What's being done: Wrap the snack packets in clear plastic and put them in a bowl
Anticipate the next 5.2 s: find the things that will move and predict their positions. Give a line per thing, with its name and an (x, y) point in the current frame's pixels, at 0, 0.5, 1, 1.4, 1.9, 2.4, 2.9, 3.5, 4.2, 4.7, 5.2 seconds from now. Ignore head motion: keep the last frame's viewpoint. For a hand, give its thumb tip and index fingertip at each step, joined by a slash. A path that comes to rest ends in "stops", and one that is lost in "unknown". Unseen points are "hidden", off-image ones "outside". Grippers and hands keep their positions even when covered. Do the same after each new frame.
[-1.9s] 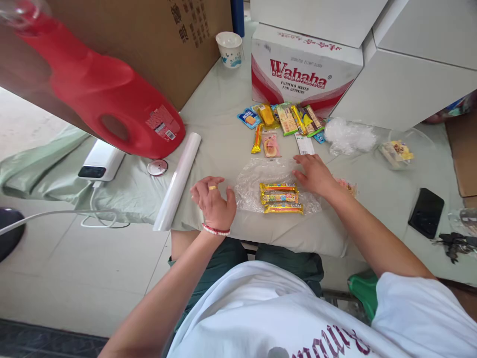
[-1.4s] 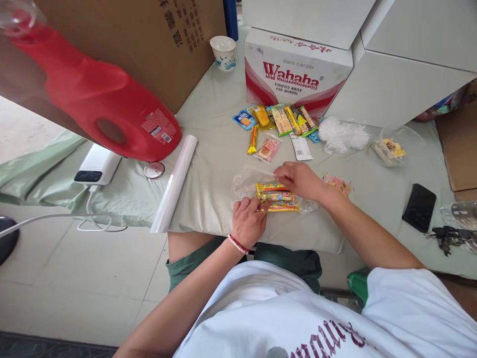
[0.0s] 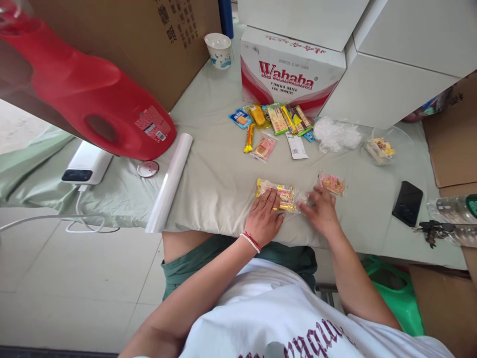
bundle of yellow snack sticks: (275, 195) (270, 192) (271, 191) (274, 201) (435, 134) (385, 143) stops
clear plastic wrap piece: (287, 198) (270, 190) (271, 192) (275, 201) (435, 134) (385, 143) stops
clear plastic wrap piece: hidden hidden hidden hidden hidden hidden (341, 136) (296, 206) (279, 212) (281, 200) (288, 203)
left hand: (283, 214)/(281, 193) (280, 212)/(282, 196) (258, 212)/(256, 191) (267, 203)/(259, 187) (244, 207)/(241, 198) (253, 210)/(255, 206) (251, 211)/(255, 207) (278, 202)/(280, 199) (265, 206)/(263, 205) (265, 204)/(256, 205) (266, 200)/(271, 195)
right hand: (302, 200)/(308, 197) (278, 186)/(277, 187) (275, 202)/(267, 192) (282, 202)/(275, 191) (442, 133)/(437, 131) (391, 144)/(392, 145) (336, 150)/(336, 150) (305, 210)/(305, 210) (288, 214)/(285, 214) (305, 199)/(305, 198) (309, 205)/(305, 207)

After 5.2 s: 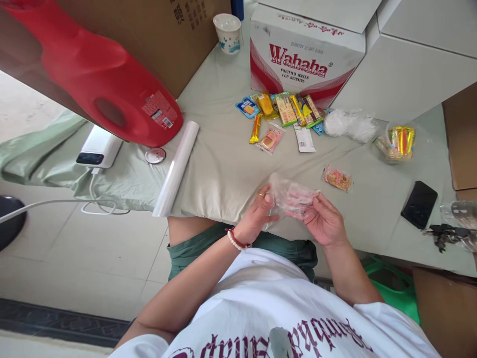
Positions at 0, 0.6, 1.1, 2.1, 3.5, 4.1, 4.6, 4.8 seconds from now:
clear plastic wrap piece: (291, 197) (292, 196) (287, 191) (294, 193) (281, 187) (272, 188) (277, 192) (279, 195)
left hand: (269, 192)/(274, 188) (257, 196)/(253, 200) (283, 211)/(285, 204) (296, 196)/(295, 192) (252, 167)/(251, 172) (240, 164)/(235, 166) (258, 185)/(265, 183) (263, 189)/(268, 178)
right hand: (312, 199)/(308, 201) (334, 184)/(334, 190) (314, 184)/(315, 189) (322, 181)/(318, 182) (309, 178)/(310, 182) (306, 184)/(308, 188) (297, 193)/(297, 178) (287, 170)/(286, 171)

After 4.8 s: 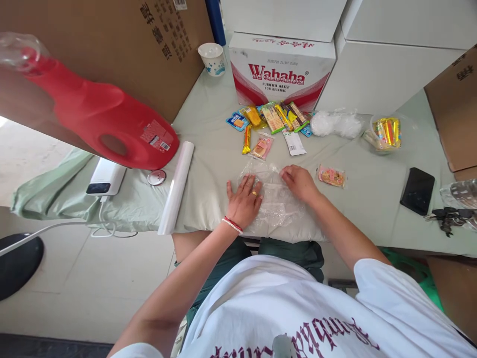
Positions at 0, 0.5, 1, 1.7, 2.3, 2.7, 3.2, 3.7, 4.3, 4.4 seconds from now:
clear plastic wrap piece: (277, 199) (273, 190) (275, 195) (260, 194) (269, 194) (275, 198) stops
bunch of yellow snack sticks: (284, 117) (284, 117) (284, 117) (284, 117) (284, 117) (284, 117) (279, 109) (241, 111) (250, 139) (260, 159)
golden orange snack stick: (247, 139) (247, 139) (247, 139) (247, 139) (247, 139) (247, 139) (247, 139) (247, 139) (249, 144) (259, 163)
left hand: (260, 195)/(264, 184) (257, 194)/(252, 177) (246, 195)/(241, 175) (230, 188)/(225, 190) (263, 196)/(263, 183) (256, 197)/(253, 178) (255, 197)/(252, 178) (255, 197)/(253, 179) (256, 196)/(251, 177) (255, 196)/(250, 176)
right hand: (281, 174)/(280, 175) (291, 185)/(298, 177) (315, 213)/(322, 214) (267, 197)/(264, 182) (277, 201)/(275, 185) (260, 143)/(262, 145) (276, 109)/(285, 98) (250, 121)/(250, 112) (255, 150)/(252, 136) (265, 167)/(261, 153)

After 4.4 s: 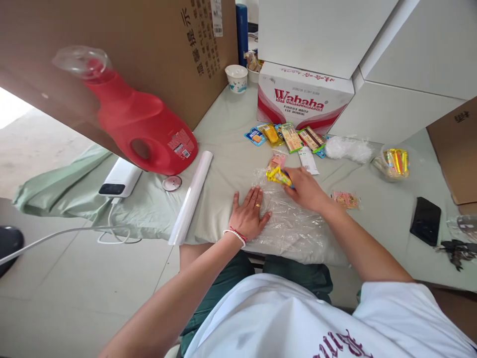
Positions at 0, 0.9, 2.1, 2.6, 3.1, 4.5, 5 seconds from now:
clear plastic wrap piece: (291, 217) (285, 214) (281, 196) (281, 202) (296, 202) (289, 189) (352, 177)
bunch of yellow snack sticks: (279, 176) (284, 206) (284, 206) (278, 202) (296, 202) (289, 189) (352, 177)
golden orange snack stick: (276, 179) (283, 213) (283, 213) hidden hidden hidden hidden
left hand: (270, 211)/(265, 190) (259, 211)/(262, 193) (256, 190)/(248, 182) (251, 188)/(249, 190) (288, 211)/(292, 212) (251, 210)/(255, 201) (252, 210)/(255, 202)
right hand: (283, 184)/(280, 170) (298, 245)/(296, 223) (286, 183)/(288, 174) (279, 209)/(266, 201) (289, 228)/(281, 226) (298, 196)/(288, 189) unknown

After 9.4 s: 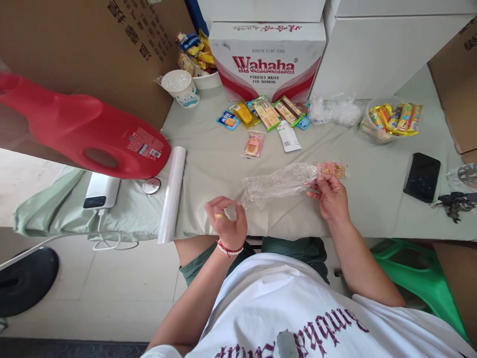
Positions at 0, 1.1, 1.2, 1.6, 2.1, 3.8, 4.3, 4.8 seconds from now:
clear plastic wrap piece: (283, 183) (263, 195) (263, 197) (268, 190) (269, 191) (276, 194) (274, 192) (271, 194)
pink snack packet: (254, 144) (254, 144) (254, 144) (254, 144) (254, 144) hidden (293, 112) (267, 185)
pink snack packet: (332, 170) (332, 170) (332, 170) (332, 170) (332, 170) hidden (299, 111) (269, 179)
left hand: (246, 203)/(240, 201) (221, 189)/(216, 189) (226, 190)/(219, 185) (251, 167)/(250, 172) (245, 178)/(246, 179) (251, 208)/(248, 190) (250, 189)/(243, 173) (249, 189)/(241, 173)
right hand: (317, 176)/(318, 180) (293, 178)/(293, 181) (292, 180)/(292, 182) (296, 182)/(296, 183) (296, 186)/(294, 186) unknown

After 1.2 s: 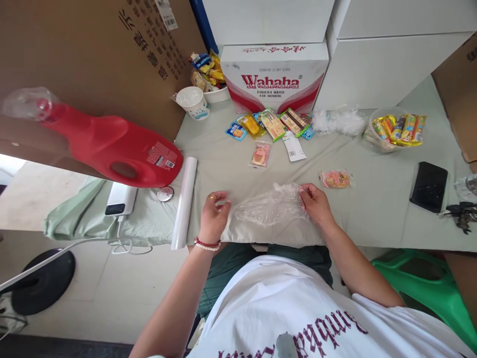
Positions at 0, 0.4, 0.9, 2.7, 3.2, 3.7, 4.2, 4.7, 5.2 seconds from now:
clear plastic wrap piece: (270, 206) (276, 200) (276, 201) (283, 203) (281, 200) (278, 203) (276, 203) (274, 200) (272, 197)
pink snack packet: (261, 154) (261, 154) (261, 154) hidden (299, 125) (274, 193) (271, 202) (269, 198) (274, 197)
pink snack packet: (336, 180) (336, 180) (336, 180) hidden (304, 125) (276, 188) (272, 201) (270, 196) (275, 197)
left hand: (236, 200)/(229, 194) (259, 177)/(258, 181) (254, 188)/(254, 188) (258, 215)/(256, 198) (258, 198)/(251, 182) (256, 197)/(249, 182) (255, 197)/(247, 181) (238, 202)/(234, 185) (238, 215)/(245, 215)

